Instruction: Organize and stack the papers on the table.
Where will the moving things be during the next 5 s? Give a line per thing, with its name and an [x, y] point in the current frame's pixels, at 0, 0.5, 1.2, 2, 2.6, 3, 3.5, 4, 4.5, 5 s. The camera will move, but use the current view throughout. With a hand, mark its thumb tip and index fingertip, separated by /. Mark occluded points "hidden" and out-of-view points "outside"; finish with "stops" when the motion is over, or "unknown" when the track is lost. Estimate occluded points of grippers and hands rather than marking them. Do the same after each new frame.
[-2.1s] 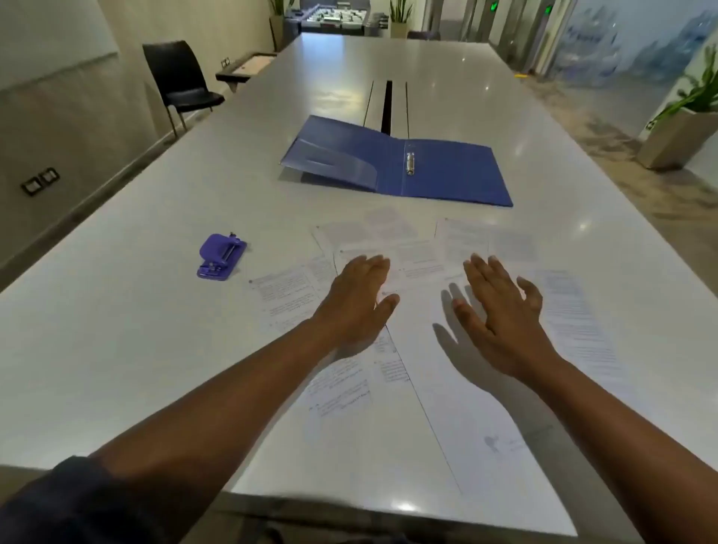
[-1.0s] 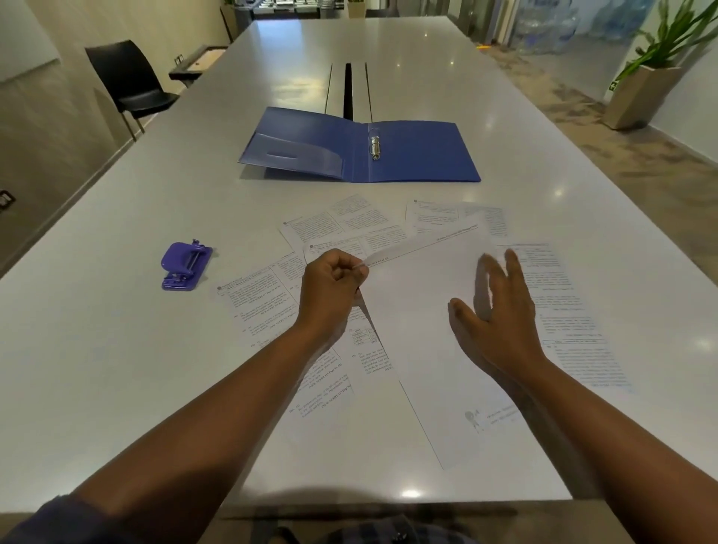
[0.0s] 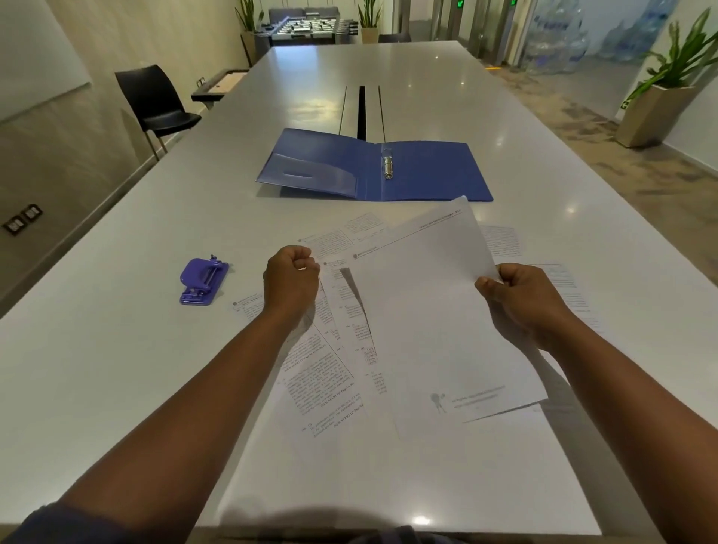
mostly blank sheet with small logo: [440, 308] [414, 317] [411, 316] [507, 216] [520, 178] hidden hidden hidden hidden hidden
printed sheet with tables: [350, 314] [331, 291] [332, 256] [302, 110] [442, 155] [435, 205] [410, 194] [414, 190] [412, 180] [410, 213]
left hand: [313, 263]/[308, 252] [318, 279]/[325, 264] [331, 249]/[331, 255] [263, 105]/[281, 111] [307, 122]/[318, 139] [312, 141]/[307, 144] [321, 128]/[316, 138] [323, 151]/[321, 149] [315, 139]/[323, 141] [304, 108]/[325, 128]
right hand: [480, 277]/[476, 279] [450, 279]/[449, 285] [448, 281]/[450, 292] [570, 197]/[559, 200] [501, 214]/[479, 209] [480, 220]/[455, 218] [465, 225]/[446, 215] [451, 249]/[439, 236] [463, 234]/[442, 232] [461, 243]/[441, 246]

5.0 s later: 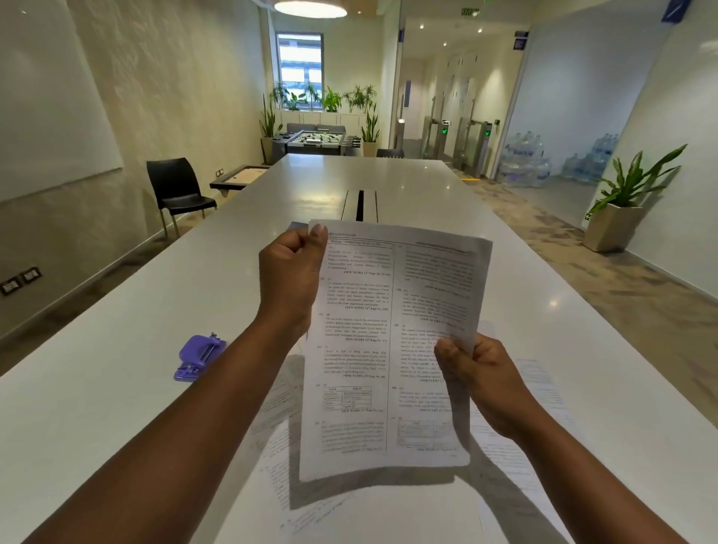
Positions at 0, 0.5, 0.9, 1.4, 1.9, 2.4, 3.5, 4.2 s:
printed sheet with tables: [390, 345] [410, 357] [421, 378] [411, 396] [404, 393] [370, 349] hidden hidden
printed two-column sheet: [522, 432] [522, 432] [522, 432] [522, 432] [546, 427] [557, 388] [430, 300] [406, 329]
left hand: [318, 228]/[333, 242] [366, 320]/[375, 306] [384, 350]/[389, 346] [382, 360]/[386, 358] [373, 358]/[379, 354] [339, 327]/[343, 324] [356, 277]/[361, 275] [347, 309]/[354, 310]
right hand: [440, 339]/[424, 341] [460, 347]/[445, 344] [474, 371]/[470, 375] [528, 432]/[577, 429] [552, 431]/[573, 423] [595, 345]/[583, 357] [470, 311]/[471, 295] [439, 333]/[434, 323]

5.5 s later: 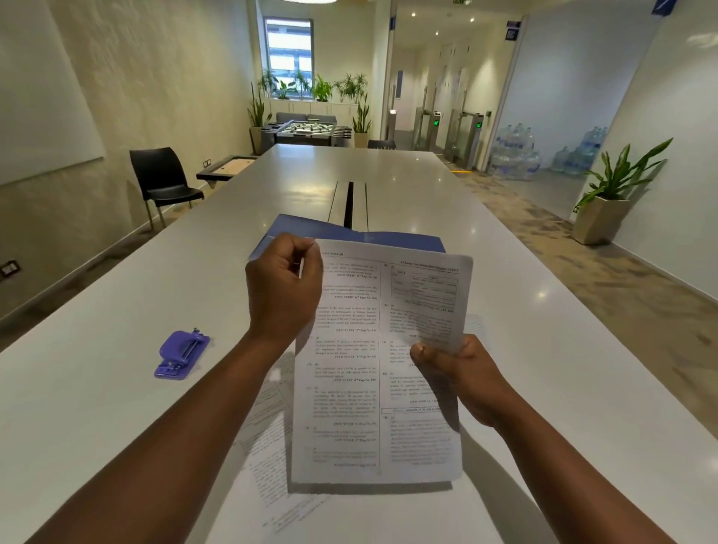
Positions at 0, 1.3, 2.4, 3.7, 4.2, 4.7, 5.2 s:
printed two-column sheet: [379, 361] [361, 380] [360, 378] [348, 353] [328, 342] hidden hidden
printed sheet with dense text column: [483, 343] [483, 343] [468, 355] [448, 323] [408, 315] [405, 288] [403, 311]
left hand: [310, 240]/[312, 251] [332, 352]/[340, 351] [327, 360]/[333, 349] [346, 329]/[350, 319] [350, 311]/[364, 304] [355, 291]/[348, 277] [358, 288]/[358, 290]
right hand: [416, 344]/[408, 336] [453, 375]/[491, 369] [480, 378]/[501, 362] [484, 327]/[494, 339] [436, 334]/[435, 316] [441, 315]/[442, 291] [425, 341]/[420, 323]

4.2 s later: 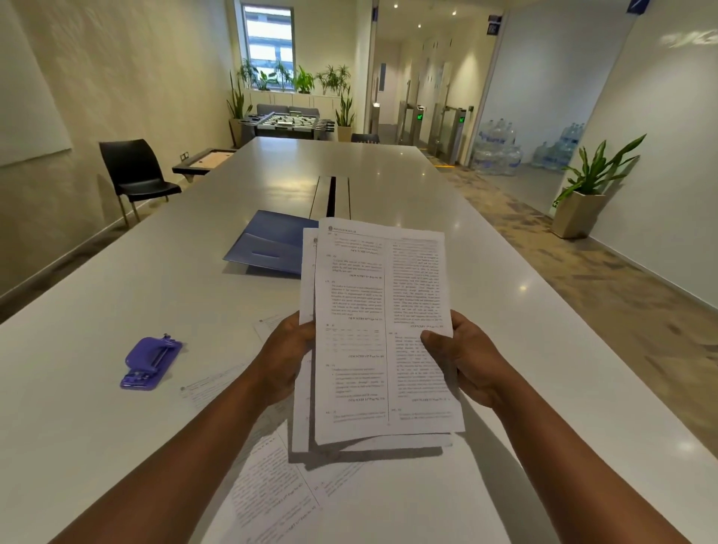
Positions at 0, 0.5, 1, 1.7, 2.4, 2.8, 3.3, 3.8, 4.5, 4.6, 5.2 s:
printed sheet with dense text column: [384, 331] [380, 293] [380, 314] [379, 316] [377, 327] [382, 347] [360, 353] [362, 353] [364, 349] [365, 349] [367, 318]
left hand: [329, 314]/[344, 306] [333, 294]/[326, 279] [336, 291]/[337, 292] [280, 282]/[339, 279] [342, 320]/[344, 320] [302, 335]/[294, 331] [280, 339]/[265, 314] [277, 304]/[274, 311] [273, 293]/[264, 296] [267, 293]/[262, 294] [281, 260]/[287, 264]
right hand: [419, 336]/[418, 317] [424, 317]/[424, 292] [407, 344]/[403, 325] [403, 337]/[403, 317] [408, 318]/[404, 322] [409, 333]/[410, 338] [382, 340]/[383, 344] [382, 338]/[383, 344] [386, 334]/[386, 336] [386, 334]/[387, 335] [391, 313]/[386, 307]

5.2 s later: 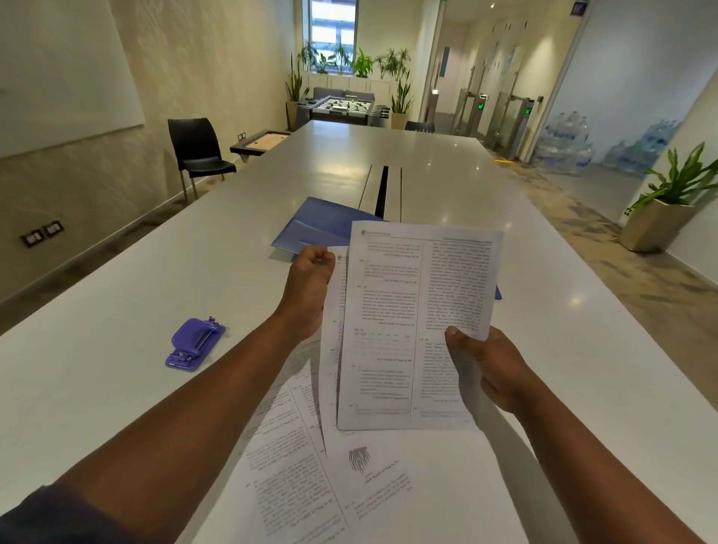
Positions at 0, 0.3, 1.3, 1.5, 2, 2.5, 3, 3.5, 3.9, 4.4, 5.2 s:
printed sheet with dense text column: [417, 328] [422, 319] [419, 321] [429, 299] [427, 315] [432, 317] [434, 320] [440, 309] [437, 317] [407, 361] [366, 406]
printed text sheet: [332, 348] [311, 384] hidden hidden hidden hidden hidden hidden hidden hidden hidden
printed sheet with drawing: [309, 460] [309, 460] [309, 460] [309, 460] [309, 460] [309, 460] [309, 460] [309, 460] [309, 460] [309, 460] [272, 434]
left hand: [331, 255]/[337, 260] [340, 234]/[352, 237] [368, 240]/[370, 229] [377, 232]/[372, 223] [372, 269]/[373, 260] [375, 289]/[376, 280] [379, 292]/[382, 295] [383, 306]/[386, 303] [379, 322]/[385, 317] [332, 347]/[321, 339] [248, 381]/[233, 357]
right hand: [446, 327]/[440, 318] [451, 325]/[445, 309] [464, 324]/[476, 288] [481, 307]/[480, 287] [460, 325]/[464, 304] [463, 325]/[461, 312] [460, 336]/[460, 320] [461, 334]/[460, 320] [459, 337]/[456, 328] [435, 338]/[436, 339] [387, 375]/[389, 377]

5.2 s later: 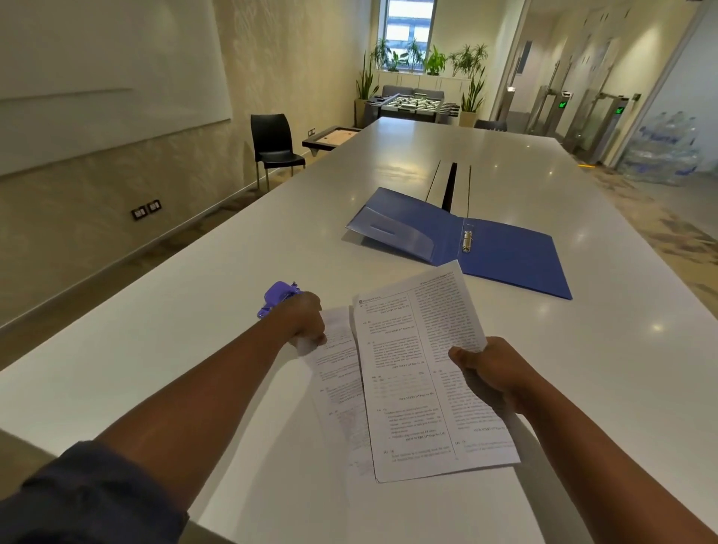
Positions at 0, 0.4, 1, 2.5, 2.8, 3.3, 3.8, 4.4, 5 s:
printed sheet with dense text column: [429, 376] [448, 371] [483, 349] hidden hidden hidden hidden hidden hidden
printed sheet with drawing: [342, 387] [357, 374] [369, 315] [463, 356] [475, 339] [514, 287] [501, 311] [505, 321] [490, 343]
left hand: [324, 340]/[312, 319] [340, 299]/[325, 292] [364, 217]/[365, 220] [411, 236]/[396, 229] [409, 230]/[404, 225] [439, 233]/[442, 220] [436, 288]/[435, 279] [440, 308]/[447, 303] [417, 227]/[418, 247]
right hand: [452, 350]/[452, 354] [472, 349]/[473, 352] [514, 340]/[516, 338] [516, 324]/[494, 328] [527, 314]/[497, 311] [535, 316]/[531, 302] [514, 343]/[514, 323] [532, 338]/[519, 331] [517, 349]/[503, 339]

